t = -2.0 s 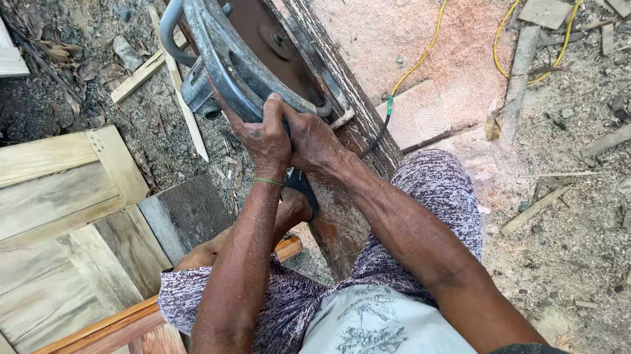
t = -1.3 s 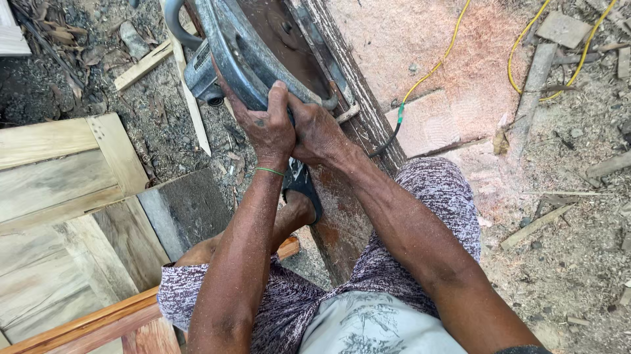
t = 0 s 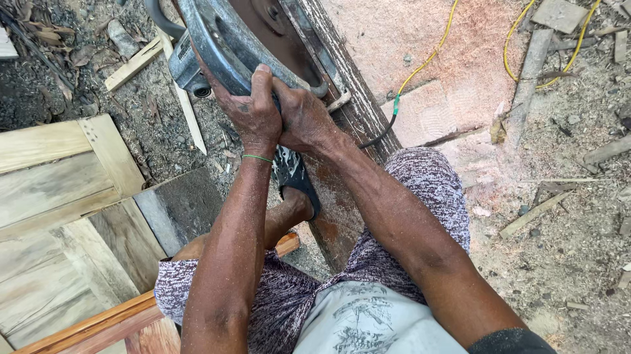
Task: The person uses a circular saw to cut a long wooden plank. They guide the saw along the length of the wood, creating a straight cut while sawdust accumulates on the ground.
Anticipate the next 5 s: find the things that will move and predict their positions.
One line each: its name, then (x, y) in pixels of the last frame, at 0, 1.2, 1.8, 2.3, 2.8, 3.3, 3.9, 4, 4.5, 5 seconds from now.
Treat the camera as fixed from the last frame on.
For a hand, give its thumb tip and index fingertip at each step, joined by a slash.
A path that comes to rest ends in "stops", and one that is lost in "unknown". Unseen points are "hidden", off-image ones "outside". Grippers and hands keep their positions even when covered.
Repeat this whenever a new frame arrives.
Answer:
large blue-gray circular saw: (245, 47) (247, 41) (248, 34) (230, 31) (193, 14) (200, 43) (231, 9) (235, 6) (235, 3) outside
left hand: (259, 72)/(200, 47) (261, 68)/(200, 45) (258, 67)/(202, 46) (273, 62)/(201, 22) (270, 70)/(197, 30) (273, 76)/(199, 43) (272, 75)/(199, 30) (272, 77)/(207, 33) (268, 73)/(202, 34) (267, 70)/(203, 36)
right hand: (265, 126)/(268, 83) (263, 126)/(269, 79) (266, 123)/(271, 77) (282, 109)/(285, 68) (275, 111)/(286, 83) (277, 119)/(281, 100) (275, 121)/(276, 90) (275, 120)/(277, 90) stops

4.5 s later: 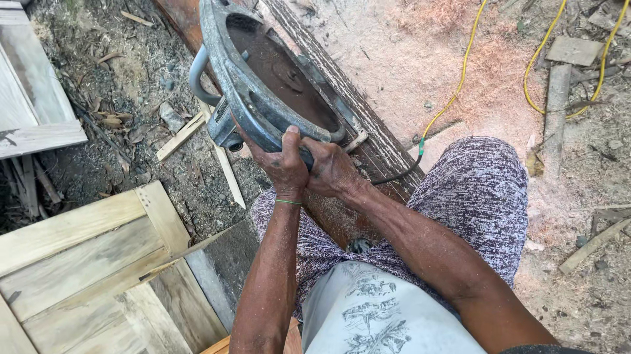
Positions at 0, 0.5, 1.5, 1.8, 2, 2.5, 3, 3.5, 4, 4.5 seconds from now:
large blue-gray circular saw: (262, 84) (261, 81) (264, 85) (262, 84) (262, 84) (267, 86) (255, 99) (254, 90) (252, 83) (252, 84)
left hand: (292, 134)/(237, 110) (291, 132)/(238, 112) (290, 131)/(238, 110) (292, 131)/(237, 108) (291, 133)/(238, 110) (290, 131)/(235, 108) (282, 131)/(224, 116) (280, 128)/(226, 108) (282, 125)/(227, 103) (281, 122)/(225, 100)
right hand: (299, 172)/(300, 147) (298, 173)/(303, 148) (302, 167)/(302, 144) (303, 167)/(302, 144) (300, 168)/(301, 143) (297, 166)/(301, 146) (295, 166)/(298, 147) (292, 162)/(295, 140) (287, 164)/(293, 137) (286, 163)/(295, 136)

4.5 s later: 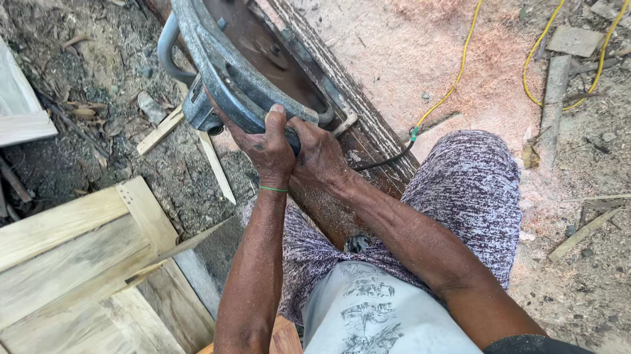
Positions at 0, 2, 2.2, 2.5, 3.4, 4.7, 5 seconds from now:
large blue-gray circular saw: (242, 69) hidden (192, 139) (224, 102) (225, 95) (205, 94) (200, 73)
yellow and black power cord: (452, 88) (434, 45) (455, 39) stops
right hand: (281, 156)/(290, 126) (314, 156)/(311, 117) (279, 150)/(269, 126) (263, 152)/(260, 125) (255, 159)/(259, 131) (260, 149)/(255, 121) (264, 152)/(258, 127)

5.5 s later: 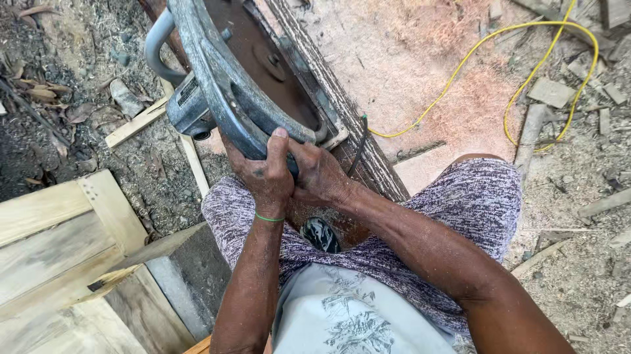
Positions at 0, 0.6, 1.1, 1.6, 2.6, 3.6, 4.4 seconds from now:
large blue-gray circular saw: (237, 84) (249, 73) (252, 65) (250, 77) (227, 68) (237, 70) (241, 74)
left hand: (275, 140)/(237, 117) (275, 134)/(232, 118) (272, 136)/(243, 117) (279, 135)/(245, 114) (276, 130)/(238, 107) (272, 126)/(235, 105) (277, 125)/(242, 101)

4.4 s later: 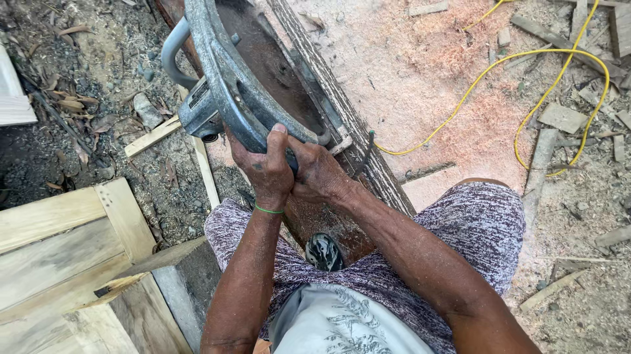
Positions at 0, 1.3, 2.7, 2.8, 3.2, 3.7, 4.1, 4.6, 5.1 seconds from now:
large blue-gray circular saw: (245, 81) (247, 85) (254, 82) (257, 90) (257, 84) (257, 82) (259, 66) stops
right hand: (279, 181)/(277, 144) (288, 174)/(293, 146) (286, 167)/(292, 140) (286, 166)/(293, 141) (286, 166)/(292, 138) (285, 168)/(291, 136) (286, 168)/(292, 135) (289, 162)/(294, 135) (290, 164)/(295, 136)

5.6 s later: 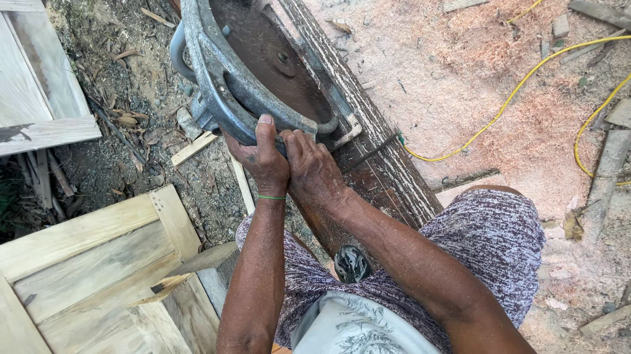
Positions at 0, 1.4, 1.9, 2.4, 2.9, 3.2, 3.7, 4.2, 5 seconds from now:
large blue-gray circular saw: (252, 74) (264, 74) (230, 99) (234, 85) (233, 88) (199, 98) (191, 94) (201, 81) (239, 58)
left hand: (263, 123)/(234, 103) (270, 120)/(240, 102) (268, 129)/(222, 107) (271, 131)/(231, 110) (271, 128)/(228, 112) (266, 139)/(215, 115) (265, 144)/(204, 124) (255, 141)/(206, 116) (264, 125)/(226, 108)
right hand: (285, 165)/(285, 138) (293, 159)/(293, 133) (285, 171)/(281, 141) (288, 173)/(290, 141) (286, 170)/(292, 140) (284, 170)/(289, 137) (283, 178)/(285, 147) (299, 170)/(303, 144) (286, 161)/(283, 131)

